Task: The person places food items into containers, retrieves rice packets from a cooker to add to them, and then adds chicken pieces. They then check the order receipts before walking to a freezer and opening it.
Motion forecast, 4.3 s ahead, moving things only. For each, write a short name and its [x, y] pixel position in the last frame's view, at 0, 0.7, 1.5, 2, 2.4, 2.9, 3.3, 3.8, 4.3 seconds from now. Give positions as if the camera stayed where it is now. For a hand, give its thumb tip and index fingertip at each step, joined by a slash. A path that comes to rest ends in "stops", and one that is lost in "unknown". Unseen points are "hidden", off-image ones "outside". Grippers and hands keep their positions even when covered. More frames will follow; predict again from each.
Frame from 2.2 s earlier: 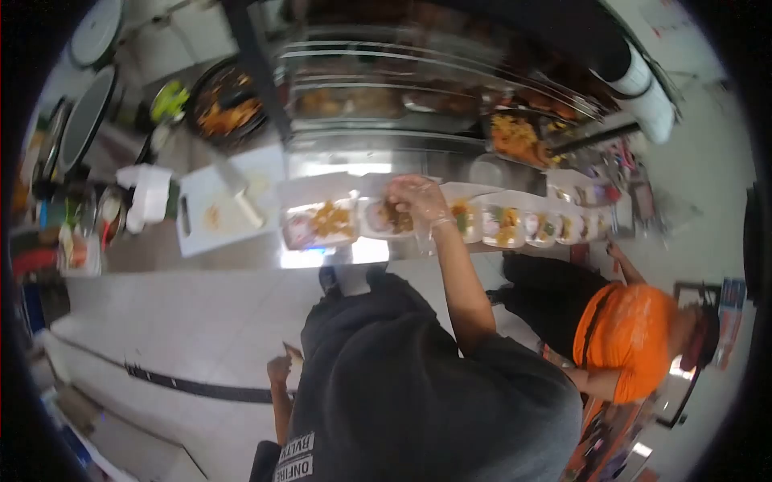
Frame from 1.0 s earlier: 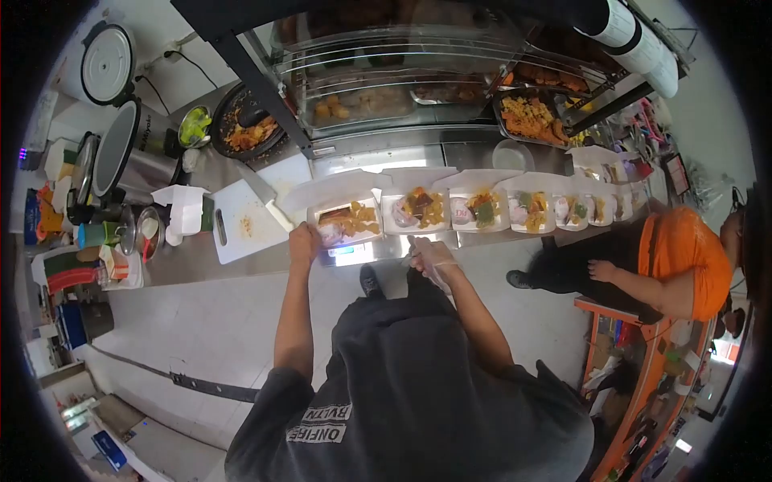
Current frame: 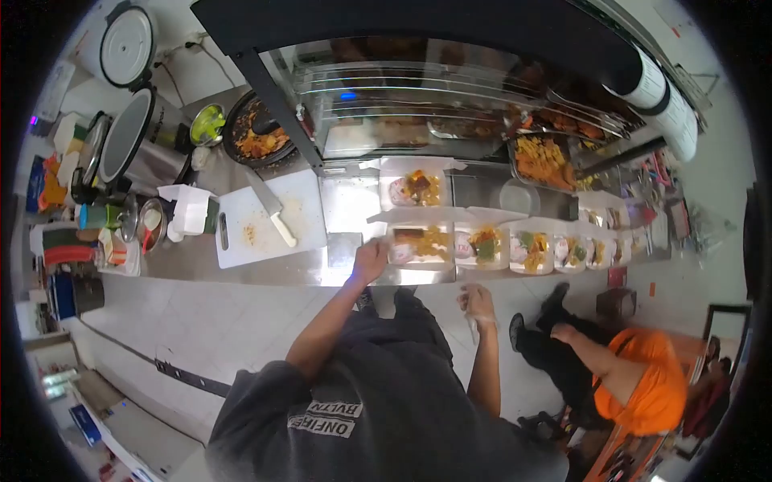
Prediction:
white paper takeout box: [191, 210] [175, 204] [175, 202] [233, 195] [316, 179] [397, 183] stops
white paper takeout box: hidden hidden [176, 207] [147, 203] [269, 221] [341, 222] [335, 230] [343, 235] [359, 232]
left hand: [382, 242]/[378, 244] [207, 206]/[199, 208] [202, 207]/[205, 210] [163, 214]/[168, 226] [291, 223]/[285, 234] [370, 226]/[366, 216] [363, 234]/[347, 218] [358, 234]/[349, 223] [379, 229]/[358, 222]
right hand: [469, 280]/[461, 286] [342, 269]/[350, 277] [214, 217]/[218, 216] [282, 208]/[286, 210] [341, 200]/[352, 211] [473, 303]/[479, 314] [476, 333]/[477, 335] [474, 337]/[475, 332] [464, 342]/[466, 337]

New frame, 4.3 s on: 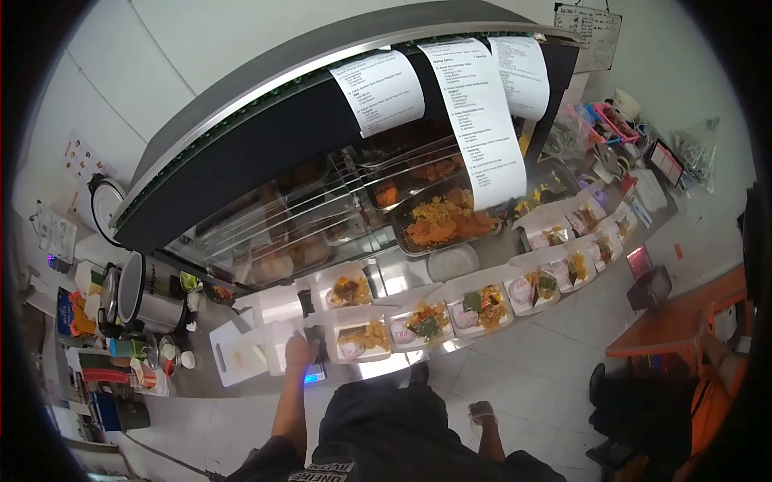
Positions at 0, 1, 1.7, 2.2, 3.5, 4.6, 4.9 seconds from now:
white paper takeout box: [280, 347] [309, 356] stops
left hand: [317, 339]/[300, 336] [380, 159]/[384, 166] [378, 159]/[382, 167] [378, 157]/[381, 165] [375, 152]/[370, 155] [377, 150]/[377, 165] [378, 153]/[377, 162]
right hand: [468, 412]/[470, 407] [463, 432]/[464, 427] [461, 423]/[463, 417] [464, 420]/[464, 414] [467, 412]/[468, 408] stops

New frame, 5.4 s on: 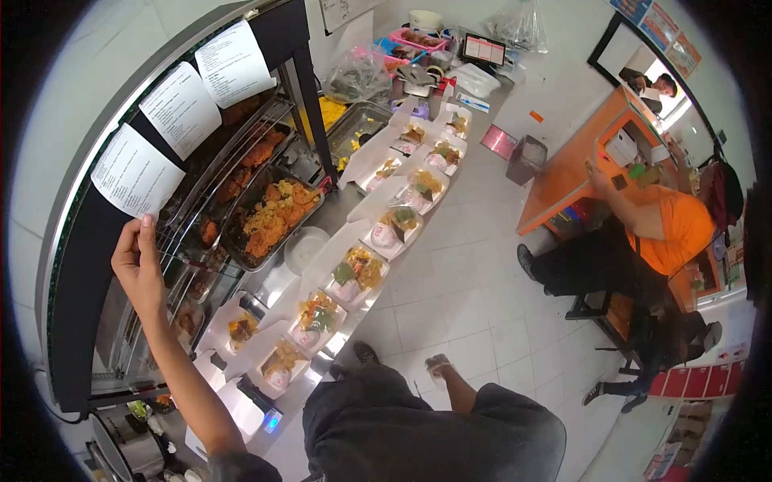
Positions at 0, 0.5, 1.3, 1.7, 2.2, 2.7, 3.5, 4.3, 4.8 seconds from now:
left hand: [146, 215]/[154, 223] [142, 224]/[148, 226] [348, 277]/[358, 237] [389, 312]/[409, 292] [285, 362]/[289, 350] [144, 208]/[150, 212] [143, 230]/[150, 233] [146, 239]/[147, 236] [184, 433]/[185, 434]
right hand: [429, 369]/[428, 363] [429, 373]/[429, 369] [432, 385]/[435, 382] [424, 411]/[425, 409] [432, 386]/[434, 383] [307, 367]/[300, 368] [286, 365]/[279, 362] [295, 378]/[285, 377] [293, 384]/[293, 373]

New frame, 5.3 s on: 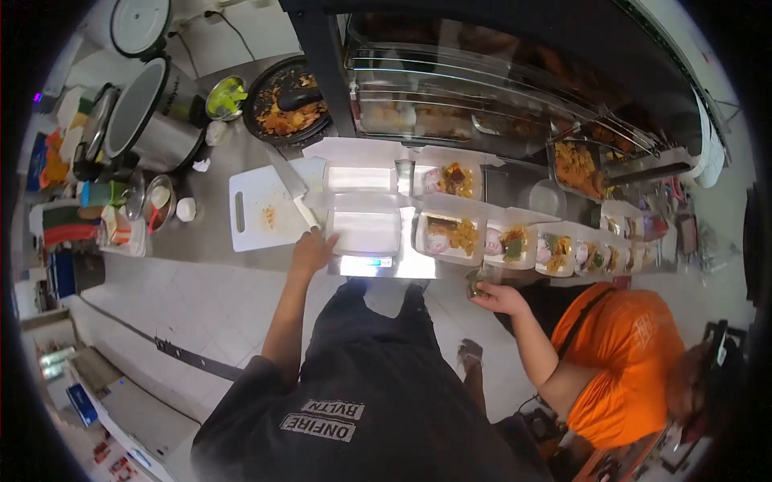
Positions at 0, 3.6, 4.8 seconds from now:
left hand: [336, 234]/[316, 233] [355, 216]/[351, 209] [255, 276]/[250, 264]
right hand: [458, 334]/[461, 329] [431, 333]/[431, 333] [523, 274]/[532, 256]

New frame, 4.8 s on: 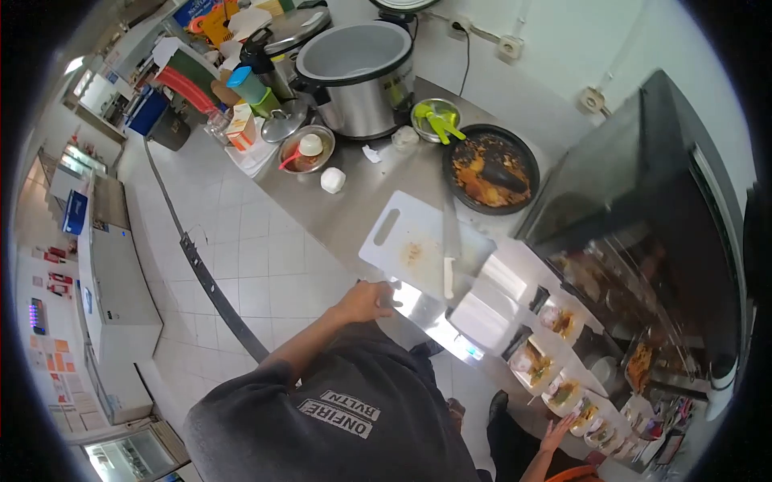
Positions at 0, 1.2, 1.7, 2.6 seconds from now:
steel rice cooker lid: [293, 27] [276, 26] [265, 13] outside
left hand: [392, 307]/[391, 291] [245, 40]/[250, 35] [236, 12]/outside outside
right hand: [553, 417]/[570, 408] [351, 290]/[360, 288] [254, 117]/[263, 122] [294, 60]/[301, 58]

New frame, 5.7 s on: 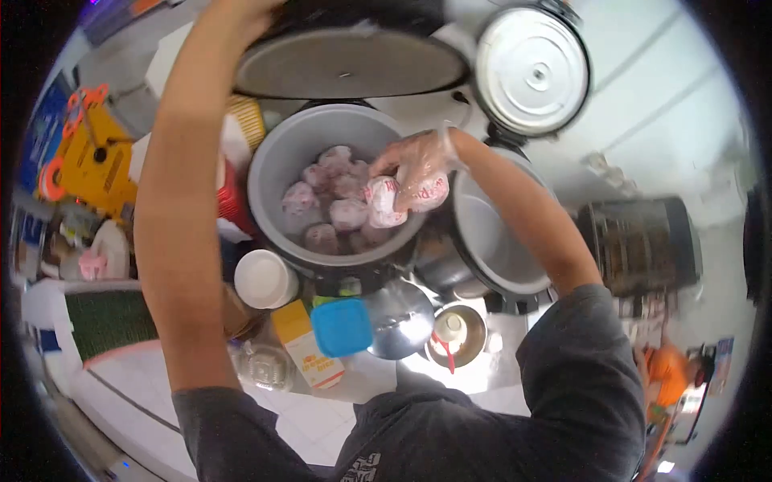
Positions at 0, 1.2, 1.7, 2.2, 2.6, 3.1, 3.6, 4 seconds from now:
white paper takeout box: hidden [602, 314] [602, 314] [602, 314] [602, 314] [597, 316] [597, 316] [601, 339]
white paper takeout box: hidden [610, 345] [590, 343] [581, 356] [562, 353] [542, 336] [559, 338] [559, 338]
steel rice cooker lid: [347, 60] [442, 202] stops
paper-wrapped rice packet: [385, 201] [608, 350] [581, 345] [586, 358] [549, 364] [535, 344] [562, 346] [562, 346]
paper-wrapped rice packet: [426, 189] [605, 364] [590, 348] [597, 355] [585, 319] [589, 315] [590, 315] [593, 340]
left hand: outside [585, 360]/[578, 358] [575, 351]/[570, 349] [566, 367]/[562, 365] [553, 373]/[549, 372] [540, 352]/[533, 353] [587, 310]/[581, 309] [587, 341]/[583, 344]
right hand: [407, 205]/[383, 187] [612, 352]/[610, 349] [589, 347]/[582, 341] [598, 353]/[592, 350] [585, 317]/[581, 311] [599, 319]/[599, 321] [597, 326]/[596, 326] [607, 343]/[605, 346]

